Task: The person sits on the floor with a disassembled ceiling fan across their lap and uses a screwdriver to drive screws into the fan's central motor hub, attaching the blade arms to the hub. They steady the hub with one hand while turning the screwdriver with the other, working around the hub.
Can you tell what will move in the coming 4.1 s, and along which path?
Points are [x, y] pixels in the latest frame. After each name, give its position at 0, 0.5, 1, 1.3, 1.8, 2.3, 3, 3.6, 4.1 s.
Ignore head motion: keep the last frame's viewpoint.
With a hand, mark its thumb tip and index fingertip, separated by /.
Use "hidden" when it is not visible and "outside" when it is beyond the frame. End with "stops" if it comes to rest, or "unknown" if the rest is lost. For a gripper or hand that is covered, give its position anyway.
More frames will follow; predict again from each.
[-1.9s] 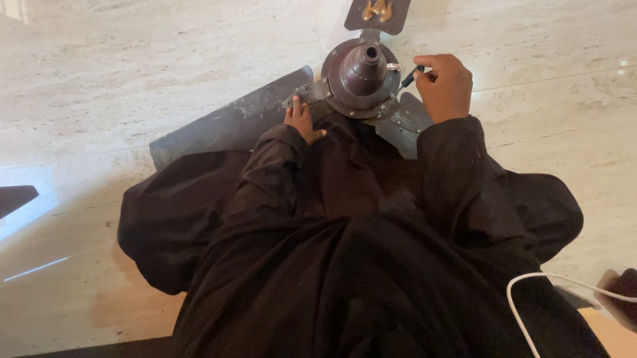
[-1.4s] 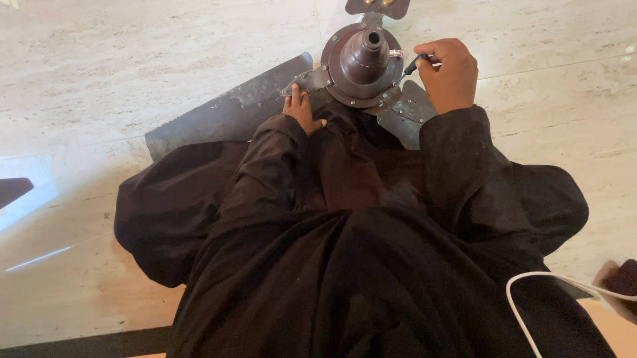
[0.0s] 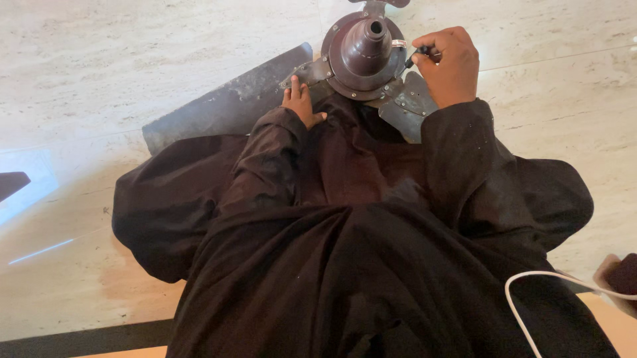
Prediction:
small dark-handled screwdriver: [411, 61] [412, 61] [404, 69] [402, 71] [400, 71] [399, 73] stops
right hand: [416, 57]/[416, 46] [417, 55]/[419, 44] [408, 68]/[407, 58] [406, 71]/[402, 59] [407, 73]/[401, 61] [408, 72]/[401, 62] [407, 74]/[403, 61] [399, 71]/[407, 61] [401, 73]/[409, 62]

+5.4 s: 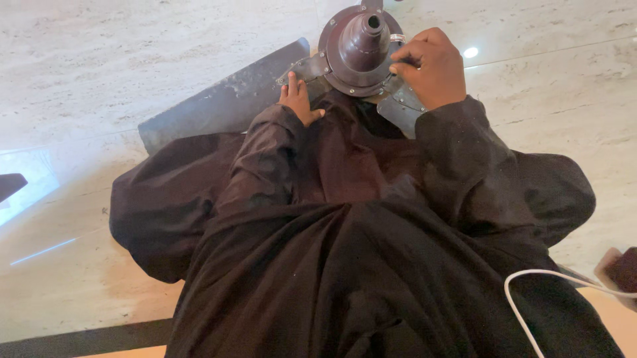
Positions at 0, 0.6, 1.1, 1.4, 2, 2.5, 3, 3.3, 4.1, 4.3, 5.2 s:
small dark-handled screwdriver: [395, 73] [399, 67] [398, 70] [405, 65] [400, 73] [405, 70] [408, 64] [404, 70] [403, 68] [404, 70] [410, 66]
right hand: [393, 70]/[395, 58] [395, 64]/[401, 46] [386, 64]/[400, 61] [393, 59]/[410, 69] [394, 69]/[403, 67] [408, 73]/[407, 59] [405, 66]/[413, 53] [403, 56]/[407, 53] [396, 66]/[412, 61] [398, 67]/[412, 61] [400, 69]/[418, 55]

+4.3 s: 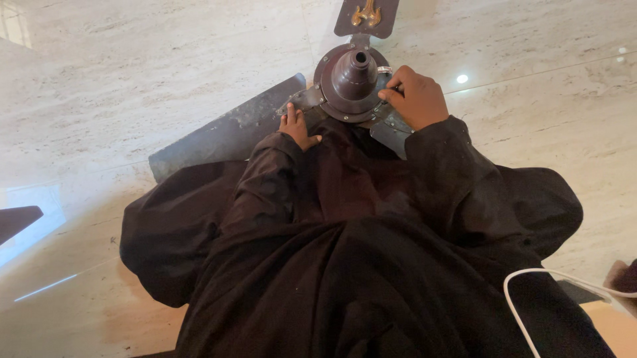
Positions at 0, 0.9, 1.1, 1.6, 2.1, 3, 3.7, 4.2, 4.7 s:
right hand: [381, 94]/[394, 88] [383, 95]/[398, 83] [377, 90]/[392, 85] [385, 86]/[403, 90] [385, 89]/[405, 95] [388, 95]/[399, 85] [394, 90]/[394, 79] [394, 91]/[392, 80] [387, 83]/[392, 82]

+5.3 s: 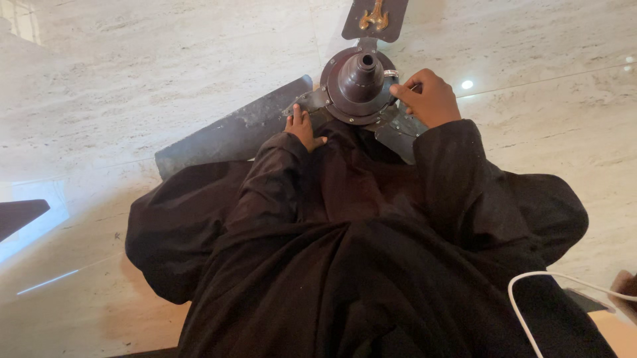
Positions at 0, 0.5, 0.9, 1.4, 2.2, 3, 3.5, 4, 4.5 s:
right hand: [392, 88]/[409, 92] [393, 93]/[406, 89] [402, 92]/[402, 82] [406, 88]/[402, 78] [403, 92]/[400, 80] [401, 91]/[399, 80] [402, 90]/[402, 79] stops

